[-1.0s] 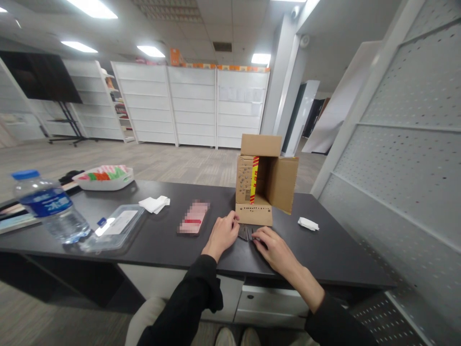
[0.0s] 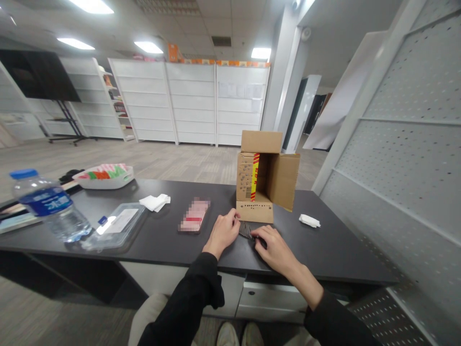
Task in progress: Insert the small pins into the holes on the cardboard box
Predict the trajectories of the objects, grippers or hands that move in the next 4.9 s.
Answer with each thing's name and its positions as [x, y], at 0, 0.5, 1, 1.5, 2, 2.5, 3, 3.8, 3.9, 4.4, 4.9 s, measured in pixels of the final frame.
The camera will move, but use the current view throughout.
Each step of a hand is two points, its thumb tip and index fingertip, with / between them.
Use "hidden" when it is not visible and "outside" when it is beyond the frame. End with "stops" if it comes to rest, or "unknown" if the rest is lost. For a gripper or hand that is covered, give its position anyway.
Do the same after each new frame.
right hand: [259, 241]/[252, 238] [255, 240]/[249, 238] [255, 238]/[249, 237] [255, 239]/[249, 238] [255, 237]/[249, 236] [244, 234]/[240, 223] [243, 235]/[239, 224] [242, 235]/[238, 226] [243, 235]/[238, 226] [242, 228]/[238, 226] [248, 209]/[244, 212]

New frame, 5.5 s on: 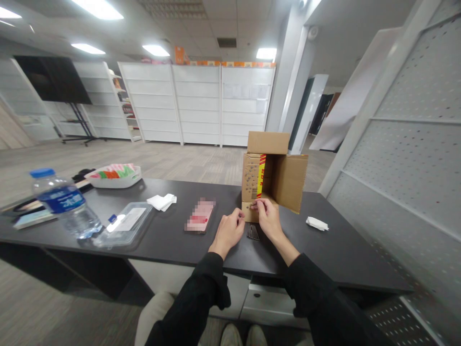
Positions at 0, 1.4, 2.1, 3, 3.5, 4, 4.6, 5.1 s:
small dark metal pin: hidden hidden hidden hidden [248, 219] [254, 206] stops
right hand: [259, 201]/[255, 202] [255, 215]/[251, 212] [250, 236]/[246, 224] [249, 235]/[245, 227] [251, 220]/[246, 223] [260, 202]/[255, 205] stops

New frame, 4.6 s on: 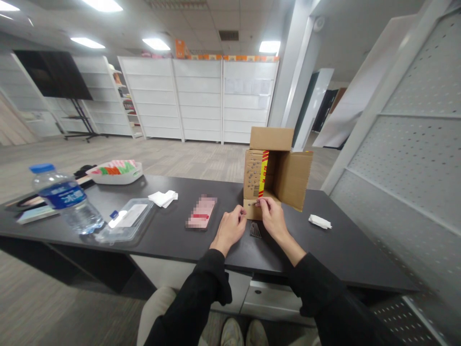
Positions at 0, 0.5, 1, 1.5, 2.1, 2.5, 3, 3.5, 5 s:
smartphone with pink screen: [202, 212] [202, 212] [202, 212] [202, 212] [202, 212] [202, 212] [202, 212] [202, 212] [258, 217]
left hand: [243, 217]/[247, 216] [242, 217]/[247, 216] [243, 217]/[247, 216] [242, 217]/[247, 216] [243, 217]/[247, 217] [243, 218]/[247, 217] [242, 219]/[247, 217] [234, 212]/[229, 207] [263, 243]/[242, 223]
right hand: [262, 199]/[257, 202] [263, 199]/[258, 201] [256, 203]/[253, 205] [256, 207]/[254, 207] [256, 231]/[252, 222] [254, 236]/[250, 224] [253, 233]/[250, 228] [252, 232]/[250, 229] [271, 216]/[253, 210]

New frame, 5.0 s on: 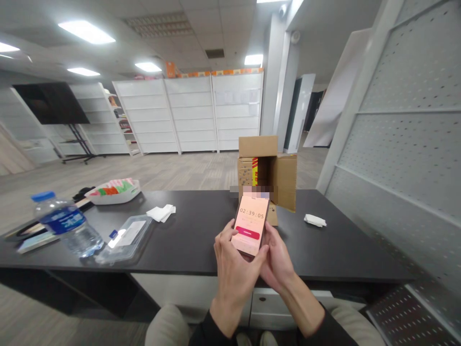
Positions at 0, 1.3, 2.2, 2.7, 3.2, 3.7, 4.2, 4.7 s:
smartphone with pink screen: [251, 223] [217, 222] [207, 219] stops
small dark metal pin: hidden hidden hidden [249, 225] [255, 208] [253, 209] [251, 212] hidden
left hand: [259, 248]/[236, 230] [216, 236]/[207, 224] [211, 226]/[199, 220] [211, 222]/[195, 216] [205, 223]/[205, 226] [204, 223]/[205, 226] [202, 223]/[202, 225] [198, 224]/[197, 225]
right hand: [263, 220]/[246, 216] [253, 234]/[248, 225] [250, 240]/[244, 233] [250, 225]/[244, 227] [260, 205]/[256, 206] [256, 208]/[252, 207] [253, 213]/[251, 212] [249, 243]/[246, 233]

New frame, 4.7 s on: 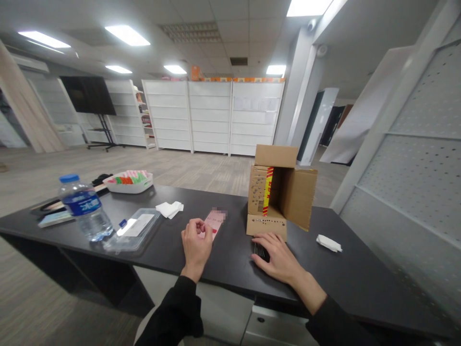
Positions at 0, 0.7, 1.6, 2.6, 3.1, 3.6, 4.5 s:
right hand: [255, 256]/[252, 244] [255, 250]/[251, 246] [274, 215]/[267, 216] [266, 225]/[263, 221] [258, 256]/[254, 242] [257, 256]/[253, 244] [261, 232]/[256, 235]

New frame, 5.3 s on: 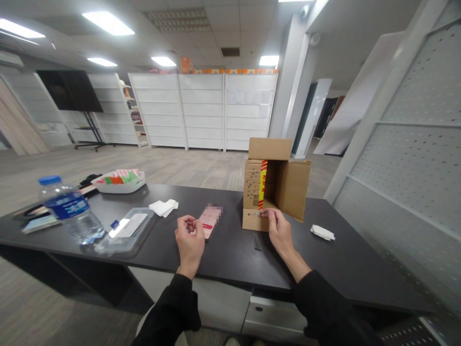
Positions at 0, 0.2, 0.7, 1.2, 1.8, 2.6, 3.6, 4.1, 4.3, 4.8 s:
small dark metal pin: hidden hidden hidden hidden hidden hidden hidden [256, 227] [262, 218] [265, 212]
right hand: [270, 212]/[264, 212] [270, 212]/[265, 212] [268, 213]/[263, 213] [265, 211]/[260, 212] [261, 213]/[258, 214] [263, 219]/[261, 217] [254, 247]/[255, 242] [258, 229]/[257, 234] [268, 217]/[263, 220] [271, 211]/[267, 211]

